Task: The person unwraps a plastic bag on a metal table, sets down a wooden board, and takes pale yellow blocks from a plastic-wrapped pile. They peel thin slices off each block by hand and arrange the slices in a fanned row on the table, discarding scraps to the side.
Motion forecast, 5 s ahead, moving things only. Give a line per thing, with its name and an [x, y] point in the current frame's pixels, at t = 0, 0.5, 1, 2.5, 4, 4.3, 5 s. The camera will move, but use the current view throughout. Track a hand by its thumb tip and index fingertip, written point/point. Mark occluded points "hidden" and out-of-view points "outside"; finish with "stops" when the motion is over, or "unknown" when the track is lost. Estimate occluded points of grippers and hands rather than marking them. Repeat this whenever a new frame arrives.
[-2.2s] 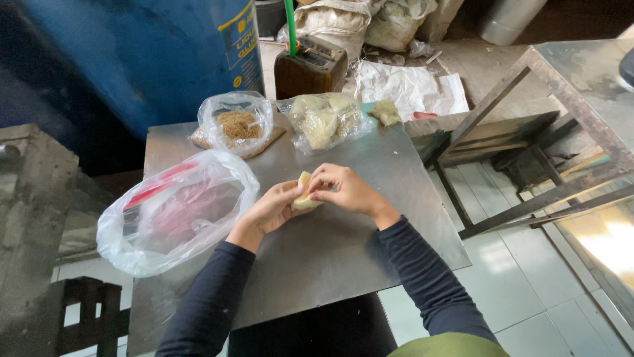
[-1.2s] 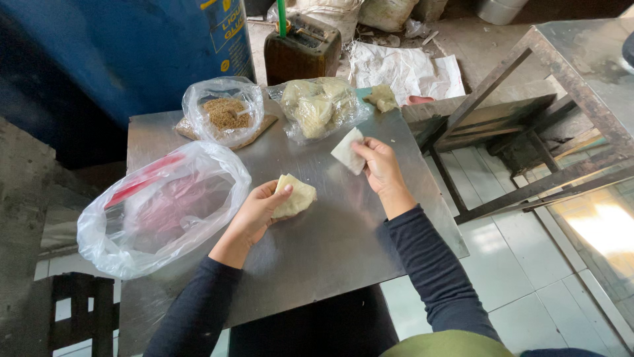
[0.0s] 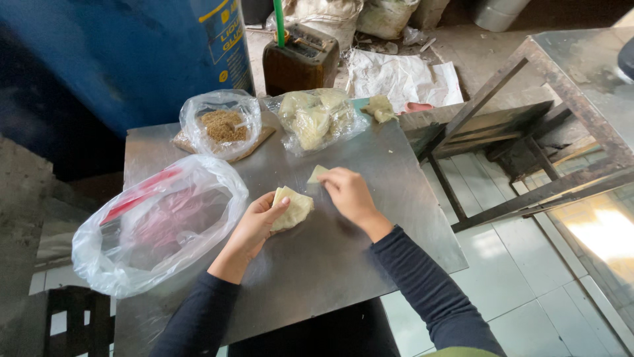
pale yellow block of stacked sheets: [291, 208] [298, 213] [303, 215] [310, 221] [305, 216] [311, 218] [303, 221]
thin pale yellow slice: [319, 175] [362, 166] [358, 169] [357, 172] [351, 170] [351, 170] hidden
thin pale yellow slice: hidden hidden hidden hidden [310, 216] [377, 164] [354, 176]
left hand: [286, 197]/[295, 195] [292, 203]/[301, 202] [288, 202]/[306, 202] [305, 234]/[311, 207] [312, 225]/[315, 203] [305, 224]/[311, 203] [295, 224]/[304, 205]
right hand: [328, 181]/[324, 175] [364, 177]/[354, 168] [351, 180]/[350, 166] [365, 182]/[352, 173] [321, 222]/[320, 218] [384, 163]/[380, 157] [359, 190]/[351, 183]

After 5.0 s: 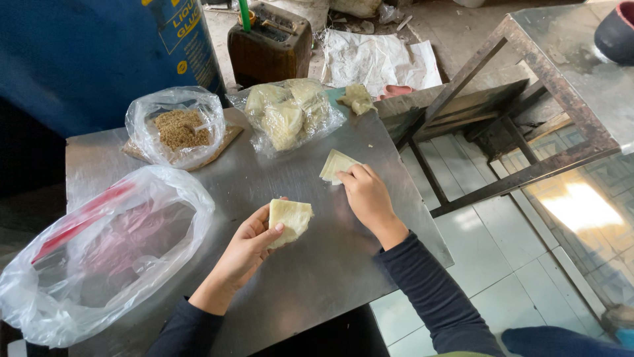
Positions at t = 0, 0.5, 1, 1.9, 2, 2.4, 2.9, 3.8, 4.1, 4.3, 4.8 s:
pale yellow block of stacked sheets: [289, 220] [290, 219] [288, 221] [296, 225] [295, 226] [295, 225] [295, 226] [294, 227] [295, 223] [298, 228] [302, 228]
thin pale yellow slice: hidden hidden hidden [362, 147] [342, 174] [339, 170] [340, 171] [346, 175] [346, 175] [346, 175] hidden
thin pale yellow slice: hidden hidden hidden hidden hidden hidden hidden hidden hidden [301, 224] [366, 169]
left hand: [282, 224]/[289, 202] [265, 210]/[294, 208] [285, 236]/[295, 206] [287, 225]/[297, 211] [287, 226]/[296, 211] [287, 227]/[295, 209] [288, 226]/[297, 209] [280, 217]/[301, 210] [299, 238]/[306, 213] [292, 226]/[304, 214] [297, 228]/[305, 210]
right hand: [347, 182]/[337, 174] [308, 222]/[305, 198] [305, 235]/[295, 225] [358, 162]/[354, 154] [354, 173]/[346, 166] [348, 184]/[340, 179] [348, 185]/[340, 179] [314, 234]/[303, 226] [311, 231]/[303, 227] [309, 223]/[306, 222] [367, 164]/[364, 160]

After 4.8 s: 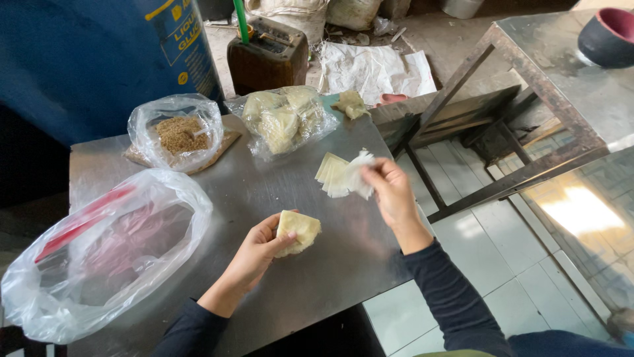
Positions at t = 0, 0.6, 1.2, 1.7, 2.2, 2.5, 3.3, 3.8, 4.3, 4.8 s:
thin pale yellow slice: [360, 174] [342, 181] [342, 182] [342, 180] [341, 180] [342, 179] [347, 184] [347, 184] [347, 184] hidden
thin pale yellow slice: hidden hidden hidden hidden hidden hidden hidden hidden [312, 227] [363, 172]
left hand: [293, 232]/[301, 215] [294, 235]/[301, 217] [289, 229]/[302, 217] [289, 225]/[302, 215] [288, 224]/[301, 213] [290, 224]/[303, 212] [301, 255]/[310, 220] [306, 243]/[313, 226] [304, 234]/[314, 225] [305, 231]/[313, 221]
right hand: [361, 169]/[358, 165] [353, 193]/[343, 189] [353, 192]/[343, 190] [354, 193]/[342, 188] [353, 193]/[342, 188] [353, 193]/[342, 188] [321, 245]/[307, 234] [315, 248]/[308, 238] [317, 244]/[311, 235] [371, 171]/[368, 168]

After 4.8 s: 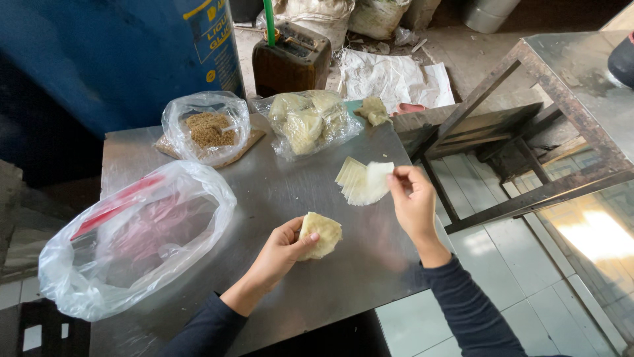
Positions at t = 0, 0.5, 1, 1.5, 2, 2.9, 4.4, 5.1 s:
pale yellow block of stacked sheets: [320, 235] [320, 237] [322, 230] [322, 233] [322, 234] [315, 228] [302, 219] [306, 226]
thin pale yellow slice: [377, 179] [366, 191] [368, 192] [368, 192] hidden hidden hidden hidden
ragged clump of pale yellow slices: hidden hidden hidden hidden hidden [353, 228] [337, 234] [336, 245]
left hand: [317, 233]/[324, 224] [315, 236]/[323, 224] [315, 253]/[323, 218] [319, 258]/[330, 226] [317, 256]/[326, 226] [317, 244]/[313, 210] [319, 238]/[302, 202] [318, 241]/[310, 217]
right hand: [385, 178]/[383, 176] [372, 209]/[363, 201] [355, 218]/[355, 203] [336, 230]/[332, 223] [376, 205]/[369, 197] [350, 234]/[348, 217] [332, 234]/[330, 229] [344, 242]/[334, 233]

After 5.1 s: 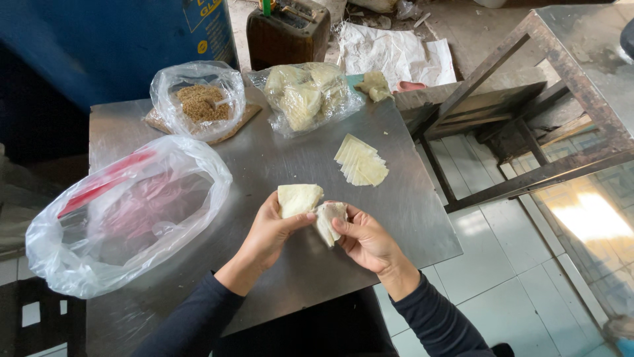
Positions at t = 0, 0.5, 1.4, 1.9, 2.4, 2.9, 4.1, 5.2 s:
pale yellow block of stacked sheets: [299, 199] [294, 212] [282, 222] stops
ragged clump of pale yellow slices: [330, 220] [349, 223] [358, 219] [374, 187] [371, 181] [366, 184] stops
left hand: [311, 215]/[303, 192] [306, 232]/[291, 198] [347, 199]/[358, 209] [361, 178]/[354, 176] [352, 178]/[354, 171] [354, 186]/[350, 173] [348, 186]/[344, 179] [303, 180]/[293, 162]
right hand: [338, 217]/[328, 208] [350, 209]/[342, 203] [370, 214]/[379, 189] [375, 170]/[373, 168] [370, 167]/[361, 164] [365, 170]/[357, 164] [362, 172]/[352, 167] [371, 164]/[370, 156]

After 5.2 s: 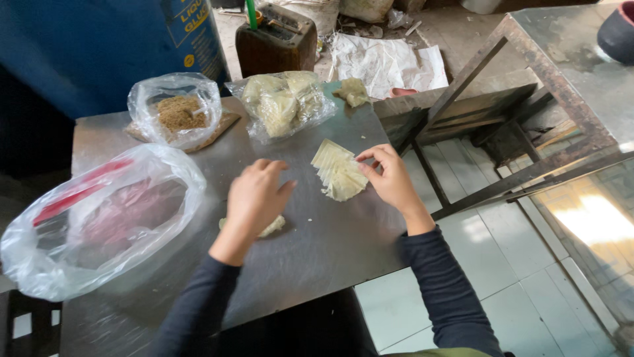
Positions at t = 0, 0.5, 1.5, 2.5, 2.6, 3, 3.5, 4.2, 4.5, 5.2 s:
pale yellow block of stacked sheets: [270, 225] [262, 222] [298, 201] [305, 213] [300, 209] [258, 223] [258, 223] [258, 223] [273, 227] [280, 199]
ragged clump of pale yellow slices: [345, 181] [345, 181] [345, 181] [345, 181] [345, 181] [345, 181] [355, 185] [247, 197] [228, 191] [228, 191]
thin pale yellow slice: hidden hidden hidden [356, 204] [373, 179] [388, 183] [400, 176] [350, 182] [351, 184] [345, 180]
left hand: [294, 183]/[284, 167] [274, 219]/[255, 201] [291, 193]/[309, 195] [306, 223]/[313, 212] [299, 218]/[306, 206] [278, 200]/[280, 181] [350, 180]/[352, 179] [241, 188]/[247, 171] [272, 223]/[261, 204] [287, 196]/[296, 190]
right hand: [359, 167]/[358, 159] [282, 228]/[279, 207] [318, 218]/[311, 206] [368, 191]/[365, 188] [387, 176]/[381, 171] [402, 178]/[398, 172] [413, 174]/[409, 166] [356, 194]/[346, 184] [362, 196]/[346, 187] [305, 222]/[300, 206]

